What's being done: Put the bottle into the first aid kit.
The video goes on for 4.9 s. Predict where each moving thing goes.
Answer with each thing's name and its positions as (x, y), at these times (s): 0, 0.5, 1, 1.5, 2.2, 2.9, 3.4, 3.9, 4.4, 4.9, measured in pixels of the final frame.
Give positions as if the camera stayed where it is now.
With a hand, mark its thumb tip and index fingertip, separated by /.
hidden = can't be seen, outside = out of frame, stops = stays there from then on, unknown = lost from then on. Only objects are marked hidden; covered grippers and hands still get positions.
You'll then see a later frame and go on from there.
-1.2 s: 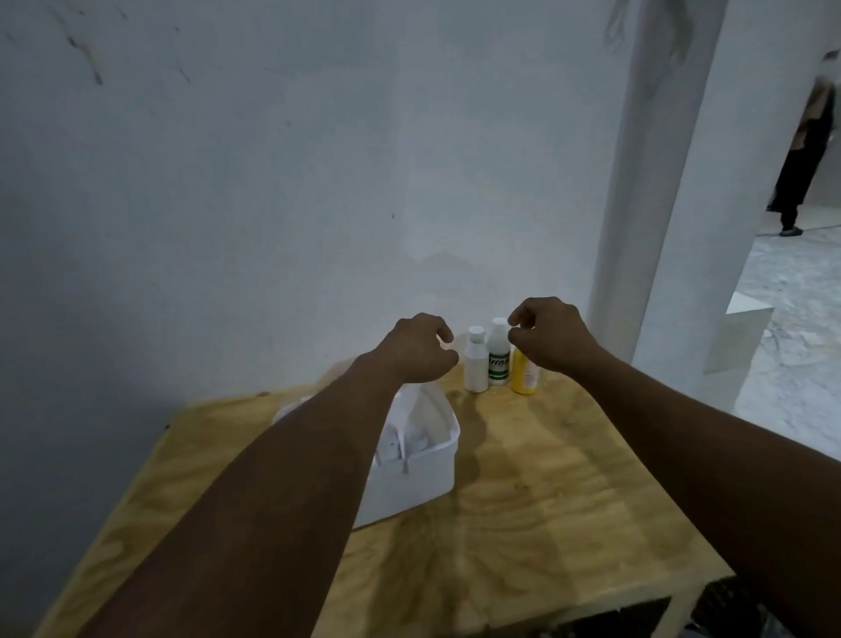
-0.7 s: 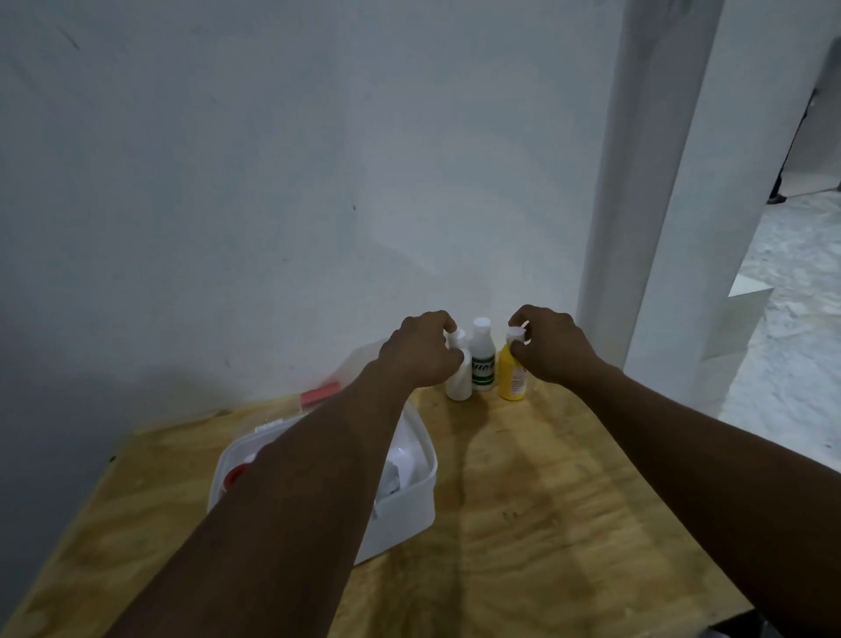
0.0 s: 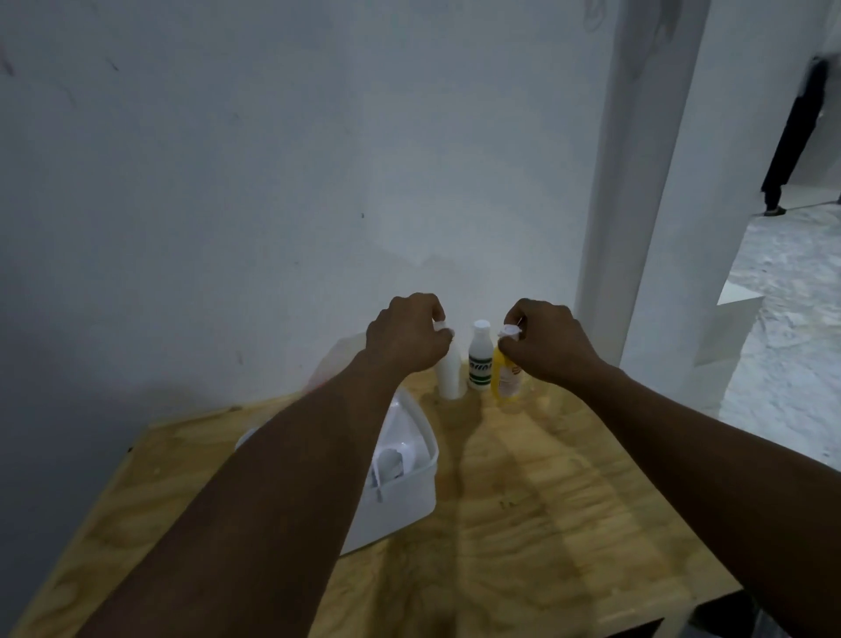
plain white bottle: (448, 364) (360, 340) (351, 417) (360, 463) (363, 452) stops
yellow bottle with white cap: (507, 368) (418, 341) (396, 421) (407, 448) stops
white bottle with green label: (481, 357) (481, 357) (481, 357) (481, 357) (481, 357) (417, 332) (373, 418) (365, 412) stops
white first aid kit with clear lid and red handle: (374, 484) (374, 484) (374, 484) (374, 484) (374, 484) (374, 484) (374, 484) (374, 484) (361, 478) (351, 478)
left hand: (452, 327)/(440, 316) (351, 288)/(345, 286) (350, 367)/(340, 361) (366, 443)/(357, 437) (250, 413)/(243, 424) (251, 415)/(242, 422) (251, 415)/(243, 425) (240, 407)/(252, 436) (253, 421)/(254, 429) (207, 384)/(231, 396)
right hand: (503, 337)/(508, 329) (411, 296)/(418, 283) (383, 391)/(384, 372) (384, 438)/(387, 421) (454, 353)/(465, 314) (424, 302)/(412, 289) (365, 389)/(351, 383) (362, 344)/(379, 358) (391, 381)/(403, 380) (398, 357)/(394, 354)

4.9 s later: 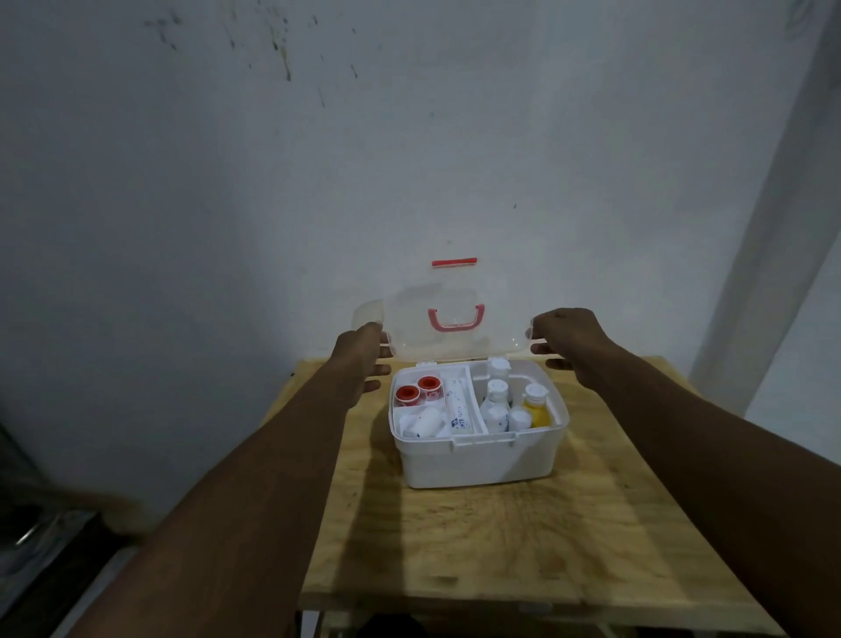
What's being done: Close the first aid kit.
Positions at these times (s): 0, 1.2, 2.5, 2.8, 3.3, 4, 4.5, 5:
white first aid kit with clear lid and red handle: (477, 429) (478, 430) (479, 429) (508, 423) (566, 426) (566, 426) (554, 391) (537, 353)
left hand: (379, 326)/(394, 339) (437, 366)/(399, 348) (414, 366)/(389, 367) (454, 360)/(421, 363) (509, 366)/(470, 358) (543, 440)/(541, 381) (539, 406)/(532, 358) (524, 366)/(517, 328)
right hand: (534, 333)/(529, 331) (497, 388)/(504, 359) (525, 373)/(554, 352) (553, 366)/(568, 361) (620, 374)/(637, 364) (578, 435)/(593, 376) (564, 404)/(580, 355) (546, 365)/(558, 324)

